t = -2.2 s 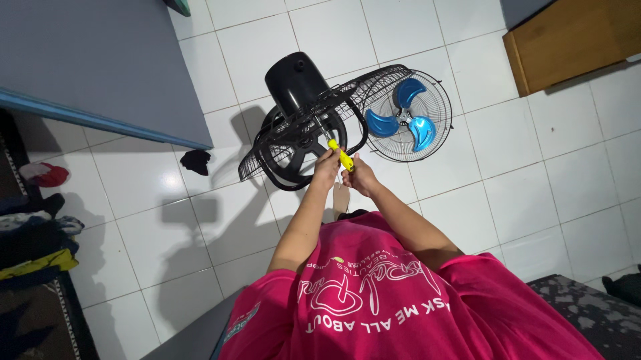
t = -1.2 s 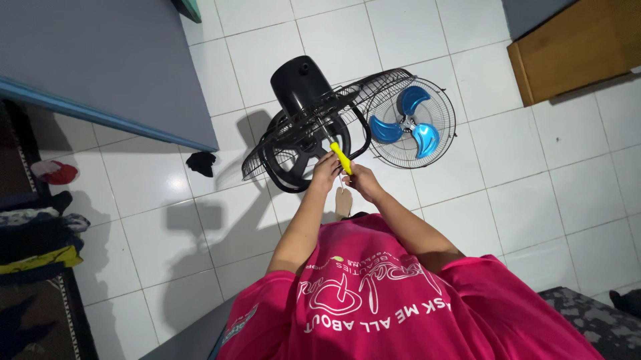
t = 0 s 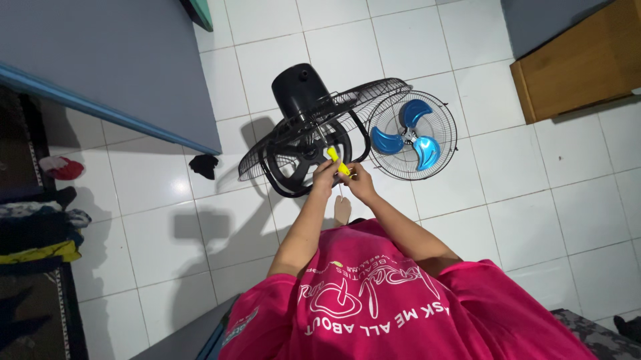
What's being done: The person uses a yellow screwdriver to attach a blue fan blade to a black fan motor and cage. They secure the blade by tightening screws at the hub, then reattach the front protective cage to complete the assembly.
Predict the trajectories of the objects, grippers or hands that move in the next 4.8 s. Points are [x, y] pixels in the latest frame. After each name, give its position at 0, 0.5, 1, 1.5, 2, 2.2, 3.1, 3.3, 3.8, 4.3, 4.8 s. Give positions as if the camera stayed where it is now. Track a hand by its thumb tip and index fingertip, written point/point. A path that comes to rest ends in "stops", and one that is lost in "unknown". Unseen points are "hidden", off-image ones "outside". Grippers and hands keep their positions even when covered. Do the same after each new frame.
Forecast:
left hand: [341, 156]/[339, 154] [338, 155]/[340, 149] [330, 157]/[329, 151] [318, 147]/[312, 132] [302, 141]/[304, 125] [301, 140]/[302, 124] [304, 141]/[303, 125] [304, 138]/[301, 123] [301, 140]/[300, 124] stops
right hand: [339, 174]/[345, 168] [349, 161]/[339, 169] [336, 169]/[344, 162] [338, 166]/[343, 156] [341, 163]/[337, 158] [338, 162]/[340, 158] [336, 158]/[331, 164] [330, 164]/[340, 156] [334, 157]/[330, 159] [332, 164]/[342, 155] [332, 156]/[332, 163]

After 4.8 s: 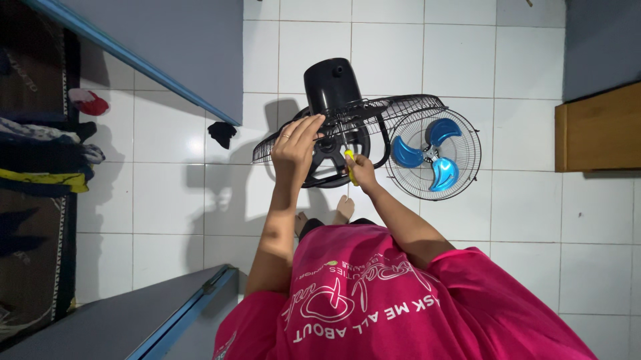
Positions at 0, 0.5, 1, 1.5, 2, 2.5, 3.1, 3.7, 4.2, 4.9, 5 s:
yellow-handled screwdriver: [349, 153] [347, 155] [348, 155] [354, 161] [369, 180] [389, 215] [428, 237] [460, 233] [465, 228] [458, 209] [455, 206]
left hand: [316, 132]/[319, 117] [314, 134]/[319, 118] [318, 136]/[320, 119] [321, 135]/[323, 117] [323, 155]/[330, 146] [362, 185]/[375, 184] [422, 205]/[438, 207] [454, 206]/[471, 206] [463, 193]/[478, 192] [451, 177]/[464, 175] [449, 175]/[462, 170]
right hand: [346, 154]/[344, 161] [352, 150]/[342, 157] [353, 148]/[340, 158] [359, 156]/[345, 165] [369, 175]/[361, 182] [384, 210]/[381, 213] [425, 231]/[421, 233] [456, 227]/[451, 230] [461, 221]/[456, 223] [454, 203]/[448, 206] [451, 199]/[446, 202]

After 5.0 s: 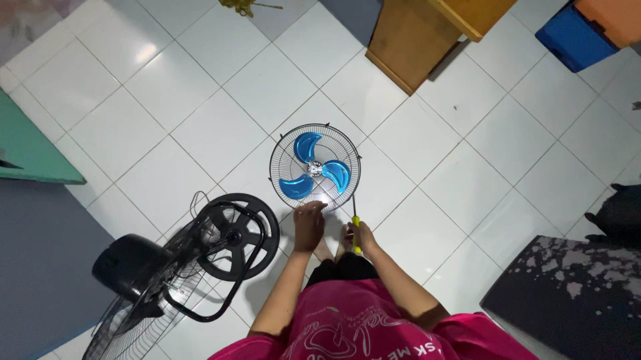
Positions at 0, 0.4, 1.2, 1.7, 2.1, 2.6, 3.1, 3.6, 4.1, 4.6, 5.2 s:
yellow-handled screwdriver: [356, 222] [346, 215] [340, 207] [339, 204] [338, 208] [328, 204] [326, 207] [334, 219] [356, 238] [368, 205] [371, 162]
blue three-blade fan propeller: [314, 168] [314, 168] [314, 168] [314, 168] [314, 168] [304, 188] [300, 192] [297, 186] [301, 169] [304, 160] [300, 149]
left hand: [321, 215]/[325, 205] [312, 215]/[313, 204] [308, 212]/[306, 203] [302, 210]/[299, 201] [302, 202]/[295, 193] [302, 196]/[296, 191] [297, 198]/[293, 195] [298, 193]/[294, 192] [304, 178]/[298, 173] [307, 166]/[302, 163] [305, 161]/[300, 160]
right hand: [347, 220]/[347, 224] [339, 213]/[340, 218] [335, 207]/[335, 209] [335, 205]/[335, 207] [335, 208]/[334, 213] [324, 205]/[322, 210] [323, 207]/[322, 211] [332, 219]/[329, 224] [350, 239]/[347, 239] [356, 211]/[361, 210] [361, 168]/[365, 168]

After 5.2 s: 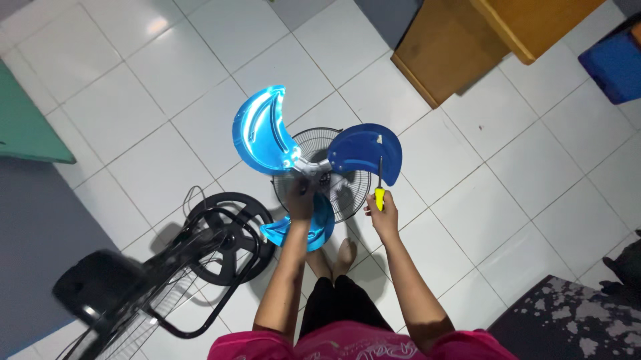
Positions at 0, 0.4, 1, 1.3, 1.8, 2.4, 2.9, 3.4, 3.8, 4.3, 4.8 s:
yellow-handled screwdriver: [380, 191] [364, 200] [351, 206] [354, 207] [342, 210] [322, 273] [321, 274] [322, 272] [311, 278] [313, 275] [304, 287]
blue three-blade fan propeller: [311, 170] [300, 188] [285, 234] [279, 252] [260, 281] [234, 324] [234, 335] [237, 336] [235, 339] outside [231, 334]
left hand: [314, 182]/[308, 180] [304, 196]/[297, 189] [289, 222]/[290, 215] [283, 230]/[287, 229] [279, 243]/[279, 232] [246, 269]/[243, 250] [245, 276]/[239, 258] [244, 277]/[239, 262] [232, 291]/[232, 268] [228, 304]/[234, 279] [225, 290]/[225, 270]
right hand: [369, 196]/[372, 196] [355, 208]/[360, 208] [334, 216]/[339, 209] [323, 216]/[342, 210] [320, 220]/[330, 216] [325, 286]/[321, 262] [326, 285]/[319, 263] [327, 282]/[319, 262] [325, 275]/[306, 277] [319, 283]/[304, 267] [317, 292]/[294, 285]

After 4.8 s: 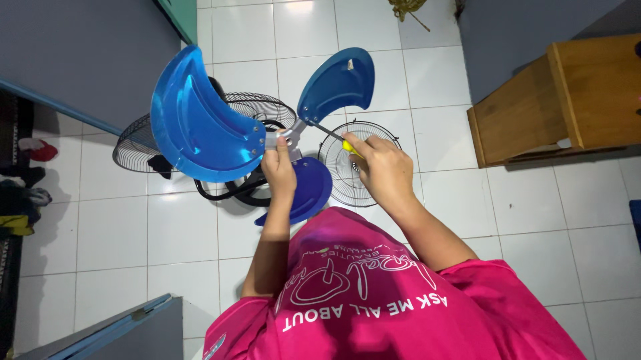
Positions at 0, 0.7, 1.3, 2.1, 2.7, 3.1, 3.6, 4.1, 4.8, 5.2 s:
yellow-handled screwdriver: [348, 144] [348, 145] [349, 146] [348, 145] [346, 145] [336, 147] [330, 156] [333, 164] [337, 191] [324, 195]
blue three-blade fan propeller: [287, 139] [288, 139] [291, 139] [290, 139] [290, 139] [281, 141] [273, 151] [279, 161] [276, 194] [267, 202]
left hand: [281, 138]/[285, 133] [283, 138]/[291, 132] [284, 138]/[292, 133] [284, 139]/[291, 132] [285, 138]/[291, 133] [277, 142]/[284, 137] [270, 152]/[275, 145] [274, 163]/[280, 156] [270, 196]/[276, 187] [260, 203]/[265, 193]
right hand: [351, 157]/[344, 135] [350, 157]/[345, 134] [351, 159]/[347, 135] [350, 157]/[346, 134] [347, 159]/[347, 135] [335, 156]/[334, 142] [330, 161]/[326, 166] [333, 171]/[329, 175] [338, 204]/[333, 181] [325, 208]/[319, 184]

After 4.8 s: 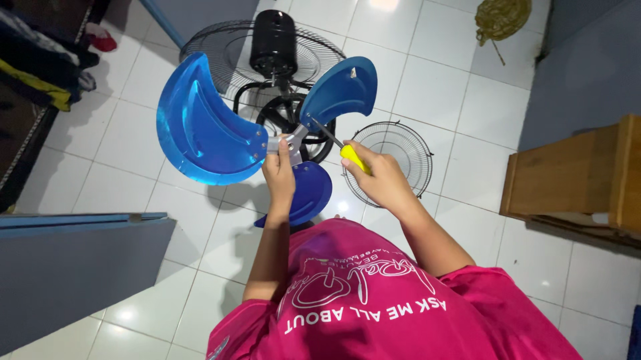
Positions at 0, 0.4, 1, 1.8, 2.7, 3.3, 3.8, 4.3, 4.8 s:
yellow-handled screwdriver: [346, 151] [332, 150] [305, 140] [290, 139] [303, 140] [296, 137] stops
blue three-blade fan propeller: [288, 144] [278, 148] [255, 134] [235, 128] [248, 124] [266, 142] [262, 142] stops
left hand: [282, 142]/[291, 138] [272, 145]/[279, 140] [250, 131]/[256, 127] [228, 124]/[236, 124] [243, 116]/[248, 123] [263, 122]/[254, 143] [265, 125]/[256, 133] [262, 121]/[255, 130] [266, 120]/[259, 129]
right hand: [342, 162]/[345, 141] [328, 162]/[330, 140] [303, 151]/[306, 125] [288, 145]/[285, 139] [300, 150]/[302, 138] [294, 149]/[297, 127] [297, 150]/[299, 129] [299, 150]/[300, 128] [303, 149]/[296, 126]

